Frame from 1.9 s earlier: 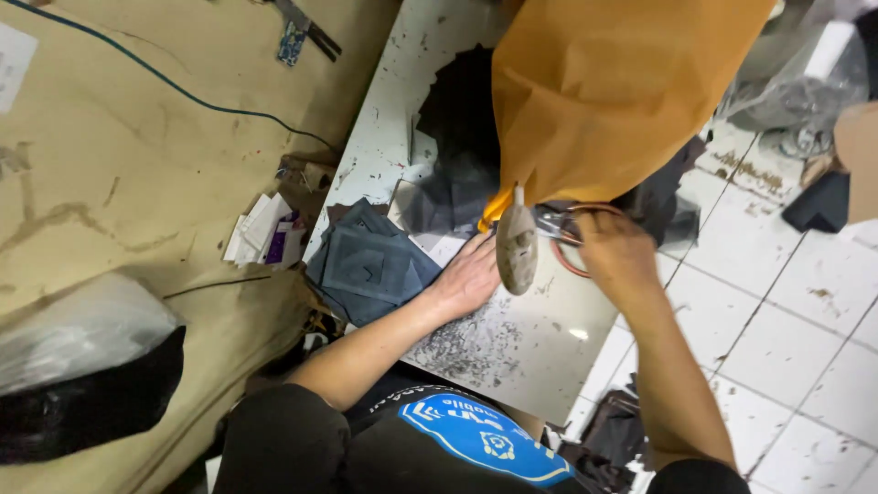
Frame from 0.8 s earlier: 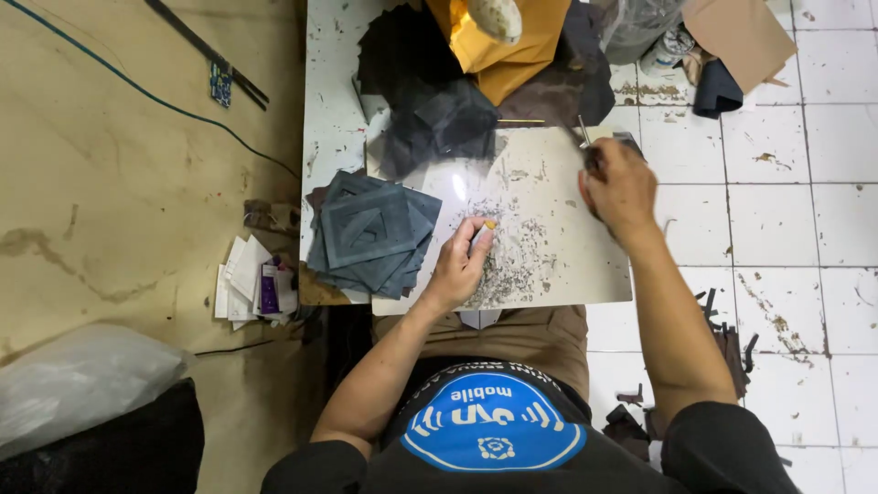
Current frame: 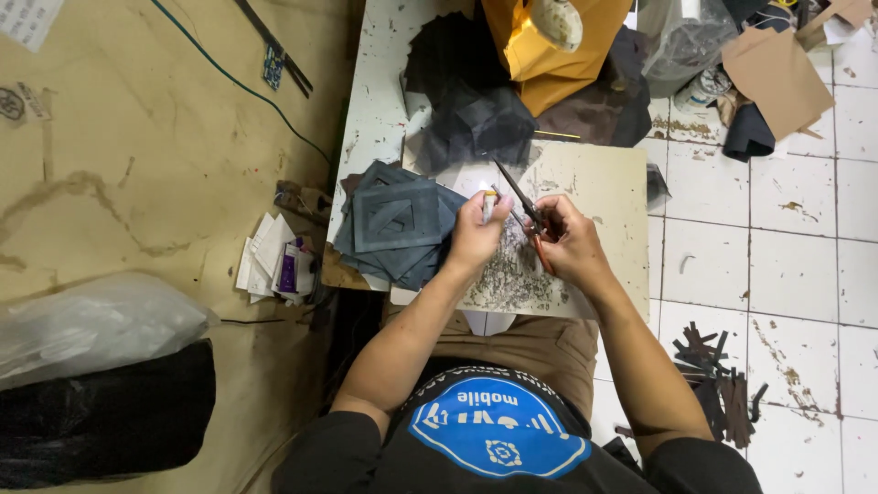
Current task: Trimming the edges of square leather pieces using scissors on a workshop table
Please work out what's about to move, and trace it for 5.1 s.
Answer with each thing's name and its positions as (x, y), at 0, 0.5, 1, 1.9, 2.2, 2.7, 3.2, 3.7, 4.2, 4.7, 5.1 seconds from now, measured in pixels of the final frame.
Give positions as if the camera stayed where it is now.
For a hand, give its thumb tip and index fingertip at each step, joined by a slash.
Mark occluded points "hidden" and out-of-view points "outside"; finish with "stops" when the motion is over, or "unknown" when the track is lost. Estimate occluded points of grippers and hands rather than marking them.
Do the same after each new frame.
large scissors with orange handles: (530, 213) (555, 208) (552, 259) (565, 184) (529, 208) (555, 250) (551, 255) (549, 258) (545, 252) (542, 261) (544, 252)
small pale stick with yellow tip: (488, 206) (482, 191) (506, 233) (498, 229) (496, 229) (501, 226) (506, 234) (501, 232) stops
thin metal rod tool: (536, 189) (511, 162) stops
left hand: (515, 199)/(510, 209) (502, 188)/(487, 181) (508, 236)/(517, 233) (506, 229)/(512, 224) (507, 230)/(511, 225) (509, 226)/(513, 219) (515, 237)/(516, 231) (508, 234)/(511, 238) (508, 231)/(509, 227) (509, 235)/(510, 231) (503, 230)/(505, 242)
right hand: (521, 237)/(531, 211) (538, 236)/(561, 211) (537, 295)/(553, 256) (571, 209)/(580, 185) (534, 227)/(533, 199) (539, 280)/(551, 244) (538, 281)/(548, 250) (537, 277)/(549, 271) (530, 274)/(540, 255) (530, 273)/(539, 277) (527, 274)/(539, 250)

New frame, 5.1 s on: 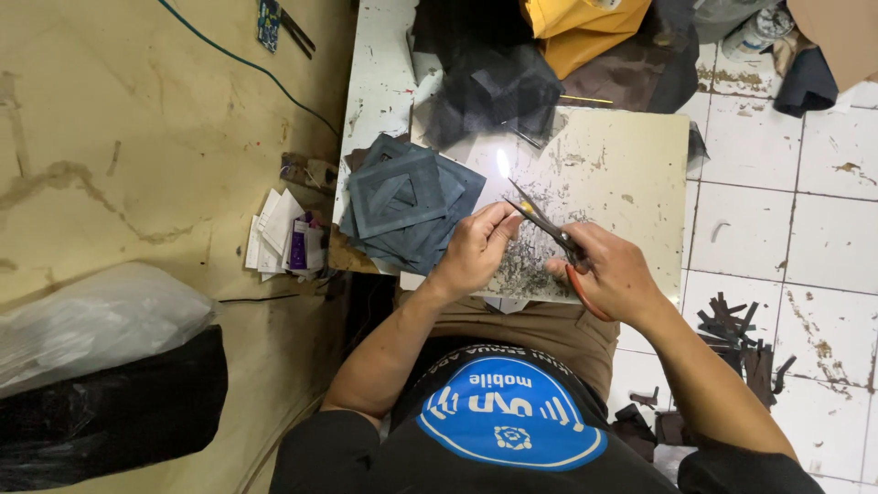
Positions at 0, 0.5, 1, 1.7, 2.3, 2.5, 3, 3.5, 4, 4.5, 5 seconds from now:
small pale stick with yellow tip: (516, 214) (514, 218) (517, 219) (518, 217) (518, 222) (519, 228) (512, 229) (509, 230) (518, 228) stops
left hand: (517, 218)/(519, 230) (518, 222)/(522, 213) (522, 223)/(525, 213) (519, 223)/(523, 212) (522, 228)/(519, 223) (524, 234)/(528, 232) (523, 233)/(512, 233) (520, 231)/(510, 229) (521, 238)/(515, 236) stops
right hand: (543, 264)/(557, 236) (539, 267)/(560, 232) (540, 267)/(555, 242) (543, 271)/(556, 236) (543, 268)/(548, 257) (559, 252)/(556, 276) (541, 271)/(551, 238) (546, 273)/(554, 275) (543, 275)/(556, 243) (550, 278)/(560, 244) (552, 275)/(560, 268)

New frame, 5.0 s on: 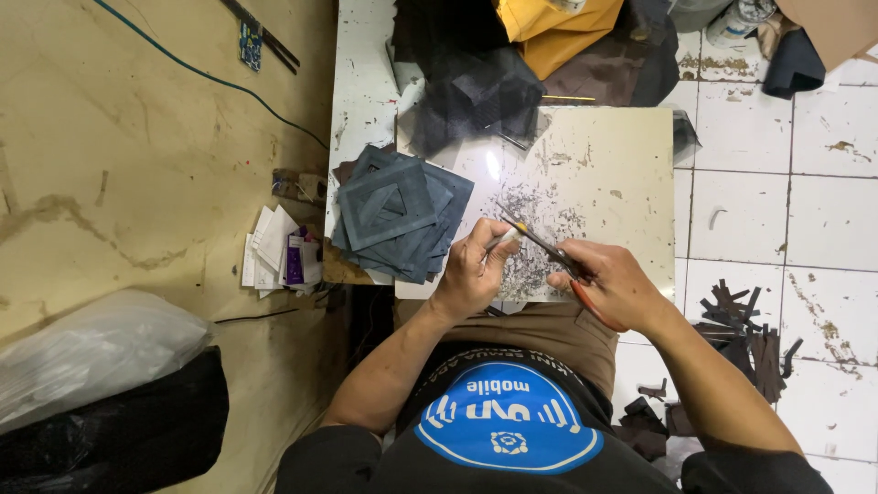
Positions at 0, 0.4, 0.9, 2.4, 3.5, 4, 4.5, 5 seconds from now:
right hand: (546, 277)/(553, 269) (542, 284)/(552, 245) (545, 281)/(548, 255) (544, 280)/(552, 269) (539, 274)/(547, 280) (538, 279)/(546, 249) (535, 279)/(545, 275) (534, 274)/(534, 271)

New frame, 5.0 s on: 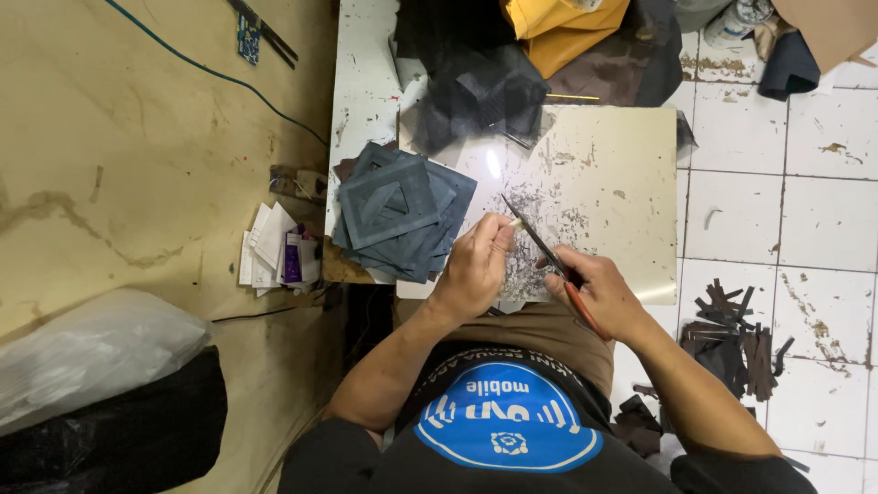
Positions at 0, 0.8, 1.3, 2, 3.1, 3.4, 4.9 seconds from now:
right hand: (538, 276)/(537, 272) (537, 282)/(539, 262) (534, 280)/(538, 279) (537, 280)/(552, 248) (532, 275)/(535, 267) (537, 269)/(536, 281) (545, 276)/(562, 253)

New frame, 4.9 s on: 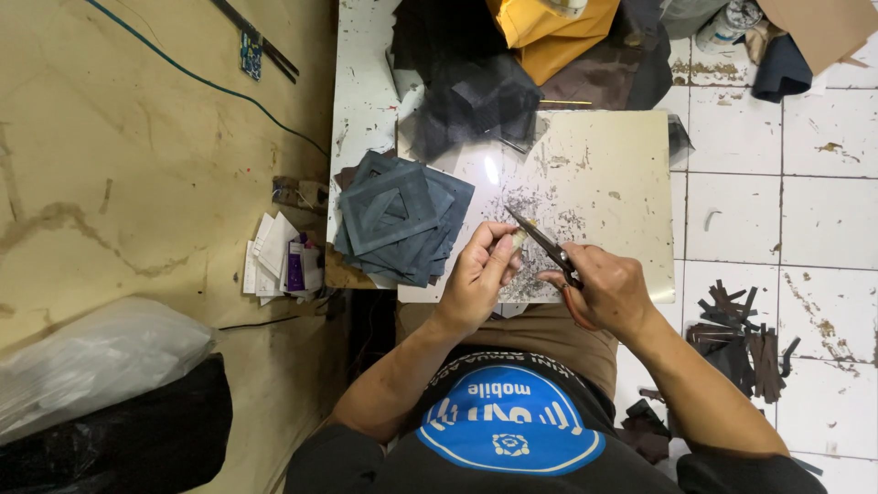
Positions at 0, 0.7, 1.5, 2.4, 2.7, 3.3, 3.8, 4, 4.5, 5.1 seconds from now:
large scissors with orange handles: (556, 254) (559, 260) (566, 260) (567, 259) (564, 259) (569, 254) stops
small pale stick with yellow tip: (517, 235) (514, 242) (515, 240) (512, 241) (508, 242) (509, 238) (504, 247) (506, 247) (510, 241) (506, 247)

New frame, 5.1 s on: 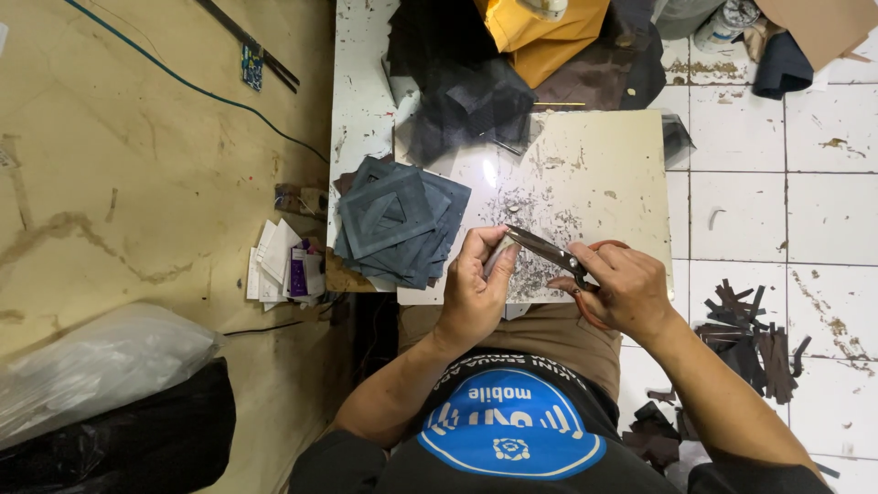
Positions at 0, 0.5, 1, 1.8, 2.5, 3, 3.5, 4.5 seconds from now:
large scissors with orange handles: (568, 261) (579, 256) (576, 261) (578, 262) (585, 261) (586, 260) (584, 267) (571, 156)
small pale stick with yellow tip: (501, 248) (504, 238) (504, 246) (506, 252) (512, 243) (515, 245) (518, 248) (516, 222)
left hand: (511, 249)/(510, 231) (504, 241)/(514, 228) (505, 245)/(516, 230) (499, 239)/(522, 231) (508, 244)/(522, 229) (513, 247)/(526, 233) (514, 250)/(528, 238) (515, 221)/(520, 208)
right hand: (555, 280)/(568, 248) (558, 277)/(571, 249) (558, 285)/(570, 248) (560, 279)/(577, 247) (569, 281)/(586, 247) (563, 284)/(580, 255) (574, 292)/(581, 259) (565, 188)/(578, 155)

